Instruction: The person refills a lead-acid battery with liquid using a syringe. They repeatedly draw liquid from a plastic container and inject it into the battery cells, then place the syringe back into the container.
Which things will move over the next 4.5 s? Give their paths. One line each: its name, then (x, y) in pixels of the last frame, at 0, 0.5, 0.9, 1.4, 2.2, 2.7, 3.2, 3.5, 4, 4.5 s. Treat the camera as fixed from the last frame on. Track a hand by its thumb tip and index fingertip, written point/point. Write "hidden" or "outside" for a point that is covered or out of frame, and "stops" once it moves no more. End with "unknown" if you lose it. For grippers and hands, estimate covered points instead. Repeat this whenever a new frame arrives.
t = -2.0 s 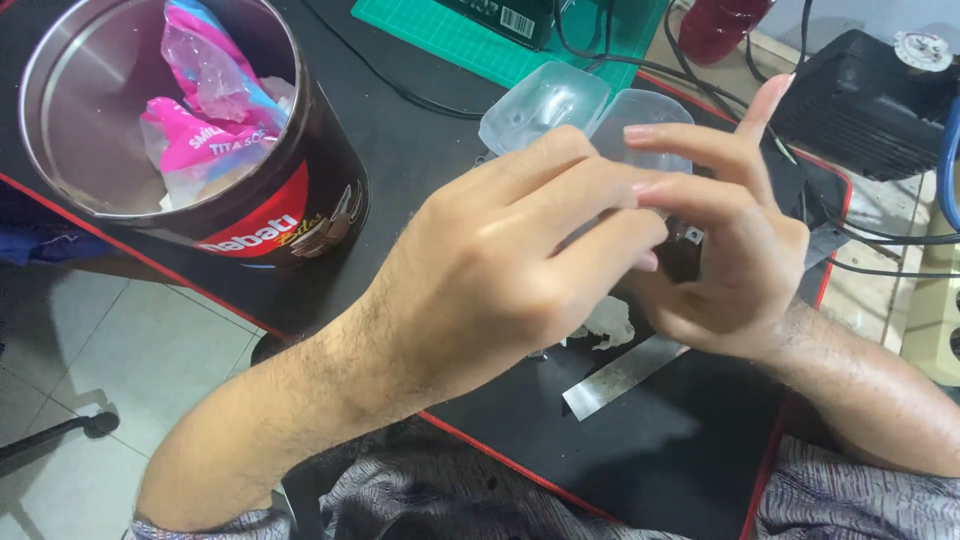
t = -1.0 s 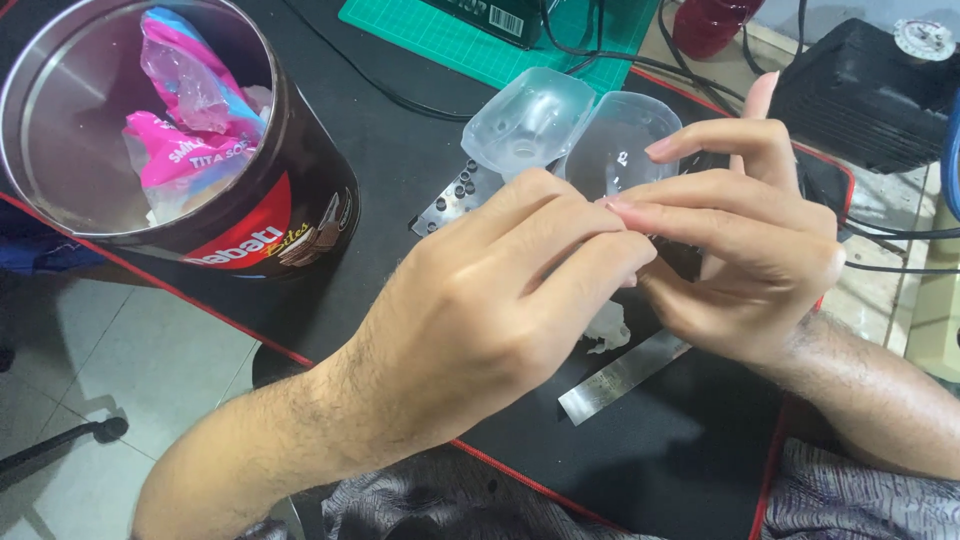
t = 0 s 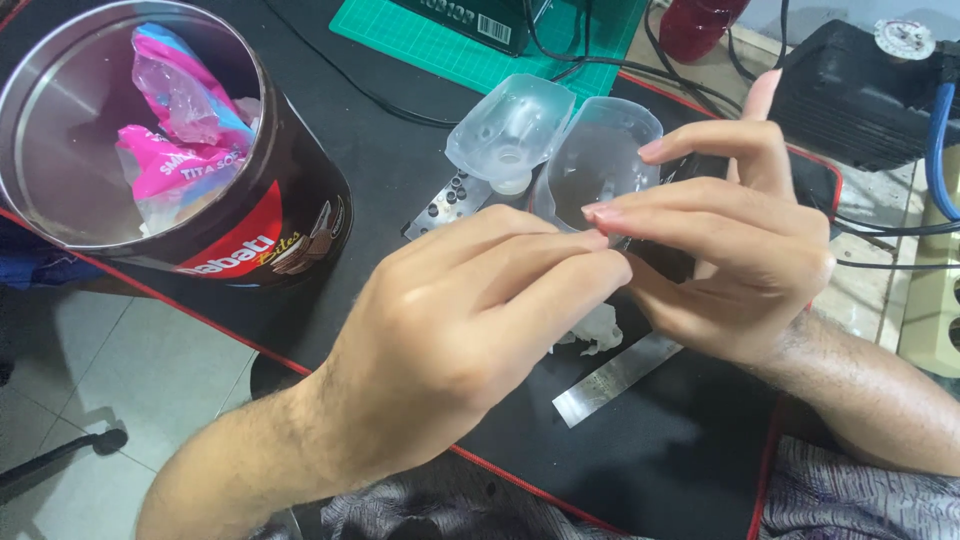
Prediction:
thin plastic syringe: (603, 210) (595, 234) (595, 240) (592, 243) hidden hidden (673, 164) (679, 169) (676, 173) (667, 175)
left hand: (592, 262)/(609, 263) (543, 262)/(585, 266) (496, 251)/(583, 270) (554, 245)/(590, 266) (555, 183)/(591, 208) (600, 158)/(643, 188) (606, 125)/(649, 160) (531, 123)/(635, 172) (570, 126)/(631, 167) (572, 149)/(617, 161)
right hand: (603, 232)/(603, 220) (599, 214)/(594, 221) (595, 220)/(592, 224) (588, 224)/(590, 226) (587, 210)/(605, 192) (645, 185)/(635, 181) (626, 184)/(649, 171) (623, 192)/(661, 169) (619, 208)/(661, 163) (612, 195)/(679, 159)

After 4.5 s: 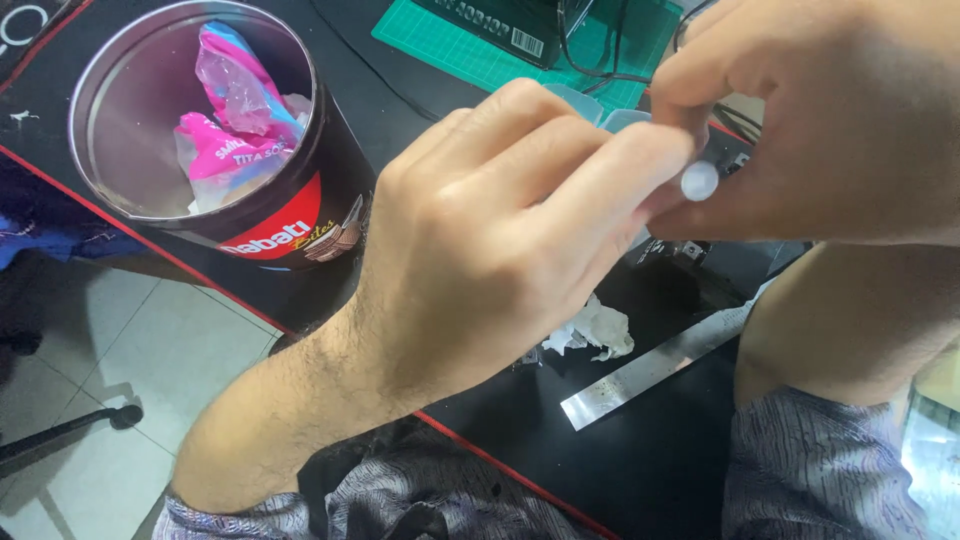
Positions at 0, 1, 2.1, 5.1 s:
thin plastic syringe: (698, 181) (701, 186) (717, 166) hidden
left hand: (610, 150)/(654, 162) (659, 118)/(684, 161) (646, 103)/(696, 155) (452, 399)/(397, 303)
right hand: (640, 201)/(708, 170) (647, 199)/(660, 172) (655, 185)/(675, 134) unknown

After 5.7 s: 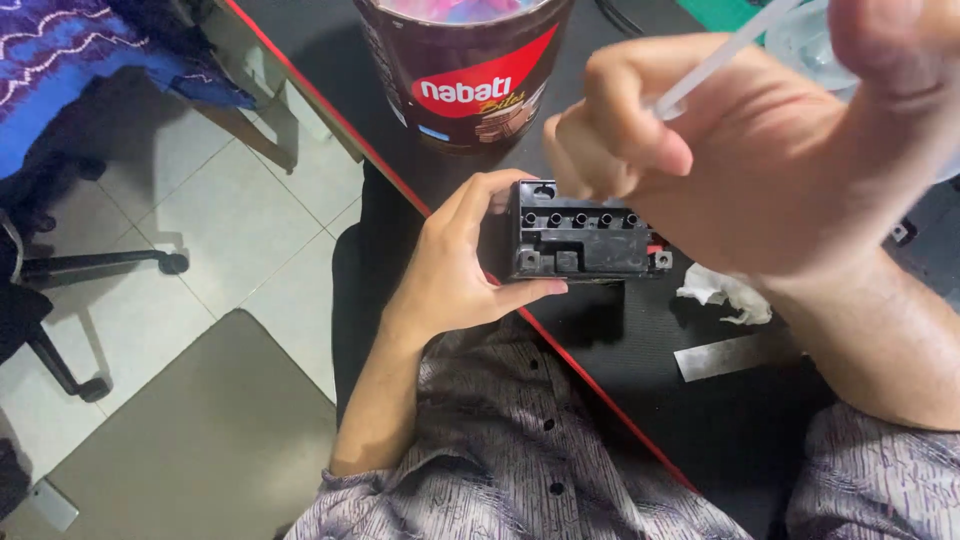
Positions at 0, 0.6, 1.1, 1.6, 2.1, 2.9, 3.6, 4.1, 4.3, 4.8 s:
thin plastic syringe: (667, 108) (631, 131) (628, 126) (616, 134) (622, 131) (649, 113) (645, 118) (667, 119) (652, 130) (676, 121)

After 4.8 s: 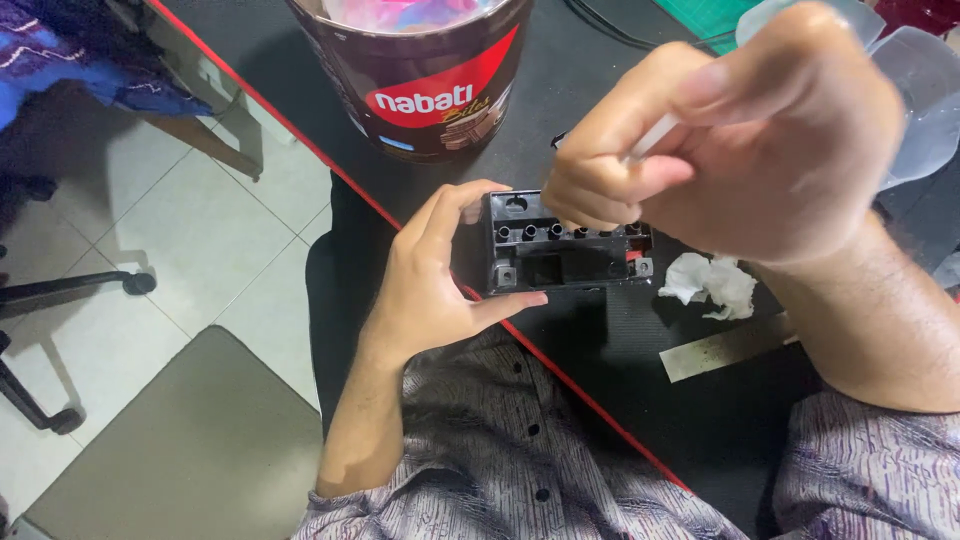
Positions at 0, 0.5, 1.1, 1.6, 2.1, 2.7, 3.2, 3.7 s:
thin plastic syringe: (642, 147) (655, 153) (622, 171) (690, 151) (672, 164) (654, 177) hidden hidden
right hand: (685, 106)/(687, 142) (688, 133)/(705, 154) (634, 148)/(669, 154) (724, 139)/(734, 157) (667, 154)/(697, 159) (688, 158)/(714, 176) (680, 186)/(709, 197) (639, 192)/(678, 182)

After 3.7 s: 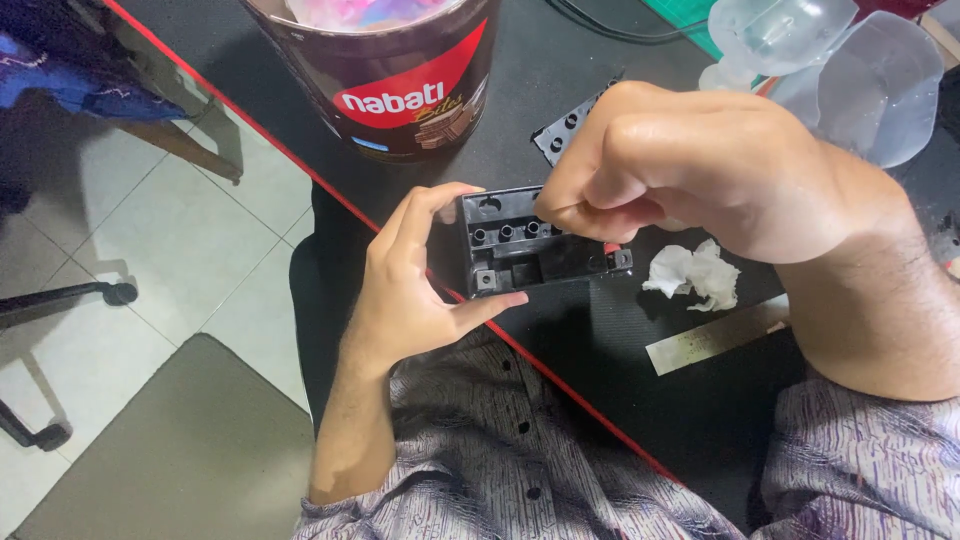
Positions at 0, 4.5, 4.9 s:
thin plastic syringe: hidden (630, 144) (667, 177)
right hand: (612, 190)/(651, 179) (727, 213)/(701, 242) (732, 253)/(666, 218)

